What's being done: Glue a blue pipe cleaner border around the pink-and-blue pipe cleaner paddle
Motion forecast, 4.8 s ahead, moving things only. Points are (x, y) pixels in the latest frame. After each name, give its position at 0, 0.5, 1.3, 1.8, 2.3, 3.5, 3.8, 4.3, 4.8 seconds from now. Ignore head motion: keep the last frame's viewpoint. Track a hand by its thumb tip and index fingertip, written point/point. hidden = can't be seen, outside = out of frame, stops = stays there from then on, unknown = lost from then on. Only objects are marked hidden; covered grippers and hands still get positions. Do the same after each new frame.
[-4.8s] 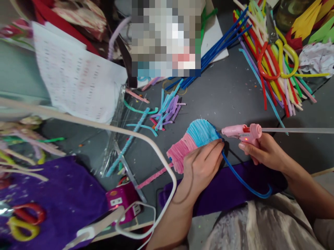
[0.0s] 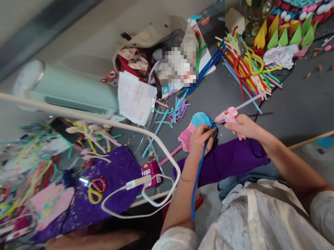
pink hot glue gun: (228, 116) (228, 115) (230, 108) (242, 100) (236, 103) (214, 104) stops
pink-and-blue pipe cleaner paddle: (192, 128) (192, 127) (191, 128) (190, 130) (187, 131) (203, 129) (196, 132) (180, 134) (177, 134)
long dark blue pipe cleaner: (199, 170) (189, 160) (206, 165) (214, 164) (216, 164) (262, 114) (250, 114) (230, 106) (227, 106)
left hand: (212, 133)/(217, 129) (212, 131)/(213, 129) (211, 131)/(214, 127) (209, 130)/(213, 127) (207, 130)/(212, 127) (202, 117)/(200, 111) (197, 117)/(192, 115) (180, 121)/(175, 124) (179, 122)/(173, 127)
right hand: (225, 125)/(234, 133) (224, 124)/(234, 133) (226, 118)/(230, 124) (250, 106)/(252, 98) (245, 106)/(245, 96) (222, 99)/(222, 98) (218, 107)/(216, 107) (209, 116)/(213, 117) (207, 117)/(211, 118)

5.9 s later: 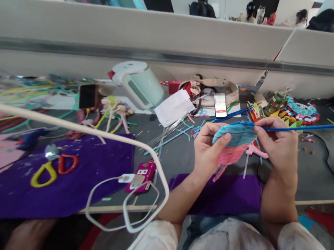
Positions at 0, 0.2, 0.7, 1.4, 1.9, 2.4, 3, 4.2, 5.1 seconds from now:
pink-and-blue pipe cleaner paddle: (233, 142) (235, 140) (233, 134) (229, 133) (230, 132) (230, 132) (227, 133) (221, 133) (216, 139)
long dark blue pipe cleaner: (284, 129) (288, 122) (286, 121) (278, 115) (279, 116) (279, 110) (274, 115) (265, 121) (260, 115)
left hand: (232, 133)/(220, 137) (236, 129)/(223, 132) (231, 122)/(220, 120) (228, 121)/(222, 118) (228, 122)/(223, 120) (227, 120)/(222, 118) (225, 118)/(219, 117) (219, 116)/(215, 119) (216, 115)/(215, 119)
right hand: (256, 126)/(255, 128) (259, 122)/(258, 124) (250, 117)/(250, 119) (245, 113)/(245, 116) (246, 113)/(246, 117) (243, 113)/(244, 114) (239, 113)/(240, 117) (232, 115)/(232, 117) (228, 117)/(234, 119)

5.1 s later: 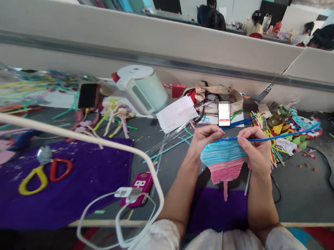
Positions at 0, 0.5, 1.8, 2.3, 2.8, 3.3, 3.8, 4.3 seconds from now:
pink-and-blue pipe cleaner paddle: (224, 160) (235, 155) (225, 157) (225, 157) (225, 157) (224, 158) (226, 156) (227, 157)
long dark blue pipe cleaner: (271, 139) (277, 136) (272, 156) (272, 157) (271, 160) (271, 159) (274, 144) (281, 147)
left hand: (226, 134)/(223, 136) (200, 118)/(199, 120) (223, 136)/(219, 141) (218, 137)/(218, 144) (220, 137)/(217, 145) (220, 137)/(220, 142) (223, 139)/(223, 136) (226, 138)/(224, 136)
right hand: (238, 138)/(243, 140) (251, 133)/(257, 136) (237, 140)/(236, 142) (236, 140)/(236, 142) (235, 142)/(235, 143) (235, 141)/(235, 144) (237, 137)/(239, 138) (241, 135)/(239, 139)

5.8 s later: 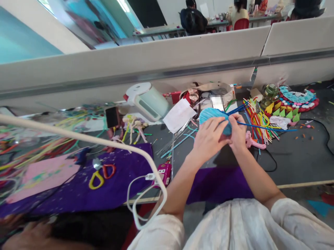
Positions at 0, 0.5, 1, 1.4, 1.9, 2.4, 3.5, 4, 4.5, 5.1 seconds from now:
pink hot glue gun: (251, 142) (251, 142) (251, 142) (251, 142) (251, 142) (251, 142) (251, 142) (246, 139) (247, 133) (248, 123)
pink-and-blue pipe cleaner paddle: (211, 119) (214, 139) (213, 143) stops
long dark blue pipe cleaner: (258, 126) (223, 163) (231, 169) (238, 169) (241, 166) (240, 166) (242, 162) (240, 168) (238, 168) (233, 171)
left hand: (227, 137)/(228, 124) (221, 152)/(227, 141) (227, 152)/(230, 145) (228, 152)/(231, 147) (229, 150)/(231, 147) (229, 148)/(230, 145) (231, 150)/(231, 145) (230, 148)/(231, 145) (230, 148)/(230, 145) (228, 148)/(229, 146)
right hand: (231, 117)/(232, 119) (227, 145)/(227, 141) (230, 153)/(226, 150) (231, 153)/(228, 154) (239, 148)/(237, 149) (232, 152)/(226, 149) (249, 150)/(249, 148) (255, 147)/(252, 141) unknown

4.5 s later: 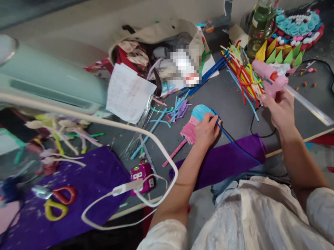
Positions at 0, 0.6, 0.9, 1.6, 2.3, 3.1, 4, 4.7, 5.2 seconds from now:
pink hot glue gun: (239, 98) (237, 82) (233, 89) (225, 101) (225, 104) (224, 104) (224, 105) (227, 105) (230, 98)
long dark blue pipe cleaner: (233, 142) (229, 147) (233, 148) (239, 139) (234, 139) (234, 142) (234, 142) (235, 143) (245, 141)
left hand: (219, 122)/(218, 118) (215, 122)/(216, 119) (215, 121)/(215, 118) (211, 120)/(215, 118) (210, 120)/(214, 118) (210, 120)/(214, 118) (211, 120)/(214, 118) (213, 120)/(216, 119) (215, 122)/(219, 119)

